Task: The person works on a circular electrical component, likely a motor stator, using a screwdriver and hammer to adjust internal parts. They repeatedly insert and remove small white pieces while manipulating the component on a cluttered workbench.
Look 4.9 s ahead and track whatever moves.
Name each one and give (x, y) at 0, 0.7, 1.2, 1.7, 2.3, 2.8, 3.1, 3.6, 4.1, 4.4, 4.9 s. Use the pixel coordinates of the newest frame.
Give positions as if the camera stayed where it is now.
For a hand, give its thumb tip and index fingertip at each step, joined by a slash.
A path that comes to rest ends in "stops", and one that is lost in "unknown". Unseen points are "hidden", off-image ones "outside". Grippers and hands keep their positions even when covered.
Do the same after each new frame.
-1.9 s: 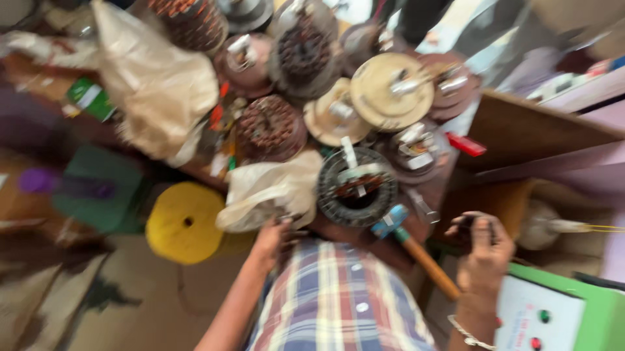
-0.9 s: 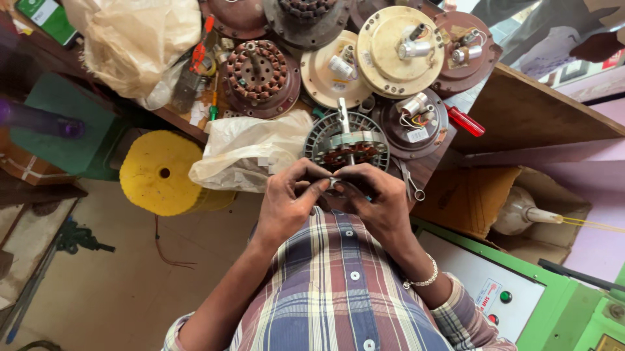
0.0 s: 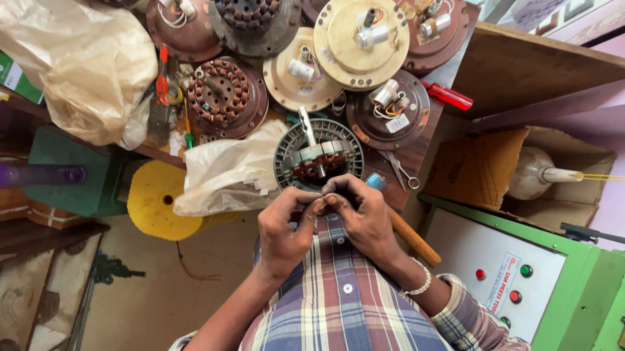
small white insulation strip: (323, 198) (323, 198) (307, 209) (294, 195) hidden hidden hidden (334, 236) (380, 180) (357, 171) (347, 170)
left hand: (321, 201)/(318, 195) (315, 205)/(315, 197) (300, 209)/(303, 204) (287, 201)/(281, 196) (297, 199)/(291, 195) (290, 202)/(291, 194) (291, 199)/(290, 193) (326, 239)/(326, 224) (315, 202)/(303, 149) (321, 173)/(319, 145) (320, 186)/(321, 147)
right hand: (328, 195)/(329, 191) (329, 201)/(331, 192) (310, 225)/(315, 213) (342, 210)/(408, 114) (319, 220)/(318, 207) (321, 216)/(320, 205) (318, 204)/(320, 196) (341, 232)/(342, 224) (383, 180)/(389, 174) (360, 167)/(366, 165) (349, 173)/(356, 166)

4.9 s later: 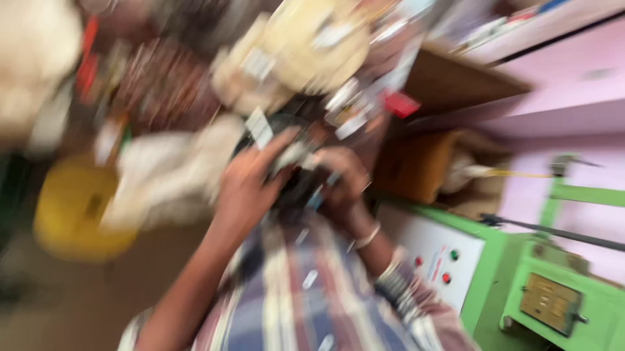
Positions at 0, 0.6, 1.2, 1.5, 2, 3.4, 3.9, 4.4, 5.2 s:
copper-wound stator with steel shaft: (290, 156) (284, 159) (284, 161) (292, 156) (273, 160) (290, 146) stops
small white insulation strip: (312, 161) hidden hidden hidden hidden (331, 150) (312, 151) (303, 152) (298, 154)
left hand: (285, 178)/(286, 138) (284, 172)/(280, 128) (291, 175)/(283, 144) (288, 172)/(289, 135) (267, 176)/(262, 140) (289, 159)/(286, 140) (288, 159)/(285, 135) stops
right hand: (315, 164)/(322, 156) outside outside outside outside (337, 149)/(341, 147) (313, 151)/(319, 145) (311, 149)/(308, 144) (312, 161)/(298, 153)

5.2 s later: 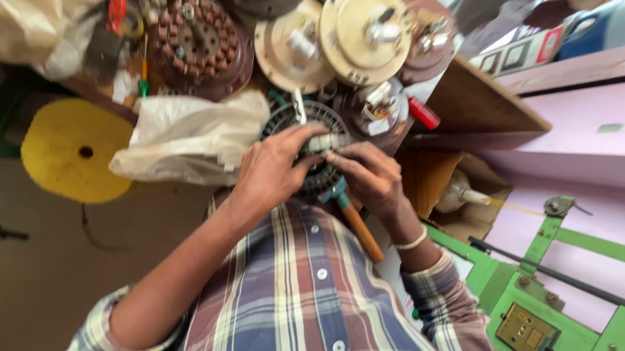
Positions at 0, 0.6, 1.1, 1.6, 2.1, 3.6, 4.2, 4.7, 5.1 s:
copper-wound stator with steel shaft: (318, 145) (310, 151) (301, 148) (298, 151) (302, 147) (315, 146) (318, 151) stops
small white insulation strip: (329, 156) (323, 170) (336, 184) (324, 186) (314, 180) (330, 155) (330, 157) stops
left hand: (318, 159)/(322, 130) (303, 169)/(307, 111) (298, 171)/(307, 129) (299, 165)/(307, 129) (304, 162)/(315, 133) (315, 157)/(323, 128) (316, 160)/(310, 150) (314, 159)/(310, 149) (311, 159)/(311, 146)
right hand: (341, 165)/(330, 155) (333, 197)/(336, 169) (334, 197)/(344, 190) (328, 190)/(336, 186) (319, 188)/(327, 183) (337, 159)/(341, 151) (339, 165)/(337, 155) (335, 164)/(333, 158) (321, 183)/(331, 159)

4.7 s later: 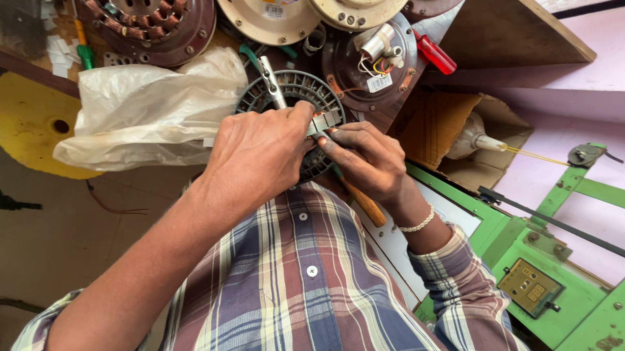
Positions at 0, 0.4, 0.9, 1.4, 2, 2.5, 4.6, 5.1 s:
copper-wound stator with steel shaft: (308, 127) (306, 129) (303, 133) (293, 135) (292, 136) (299, 137) hidden hidden
left hand: (298, 139)/(294, 126) (294, 139)/(294, 123) (297, 143)/(306, 106) (297, 145)/(299, 112) (296, 147)/(297, 111) (290, 141)/(303, 116) unknown
right hand: (325, 145)/(323, 138) (308, 168)/(319, 141) (327, 153)/(321, 140) (330, 149)/(316, 135) (322, 148)/(309, 137) (324, 152)/(313, 142) unknown

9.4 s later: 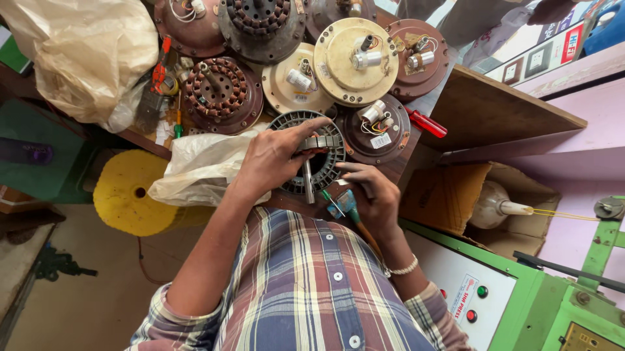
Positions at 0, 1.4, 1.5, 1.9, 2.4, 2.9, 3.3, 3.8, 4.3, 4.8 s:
copper-wound stator with steel shaft: (308, 144) (311, 136) (310, 137) (313, 136) (291, 150) (307, 145) (304, 150) (304, 145) stops
small white insulation strip: (343, 181) (322, 163) (322, 163) (319, 168) (300, 179) hidden hidden hidden hidden hidden
left hand: (317, 155)/(327, 115) (310, 147)/(314, 124) (308, 147)/(313, 123) (310, 146)/(313, 127) (310, 152)/(297, 106) (297, 158)/(299, 134) (275, 163)/(276, 138) (297, 191)/(299, 182) (254, 194)/(258, 182) (304, 156)/(305, 131)
right hand: (347, 180)/(348, 176) (324, 162)/(330, 156) (324, 162)/(329, 157) (325, 167)/(328, 162) (312, 169)/(315, 162) (317, 171)/(324, 169) (318, 172)/(324, 169) (320, 165)/(325, 164) (323, 163)/(329, 162) (319, 167)/(326, 166)

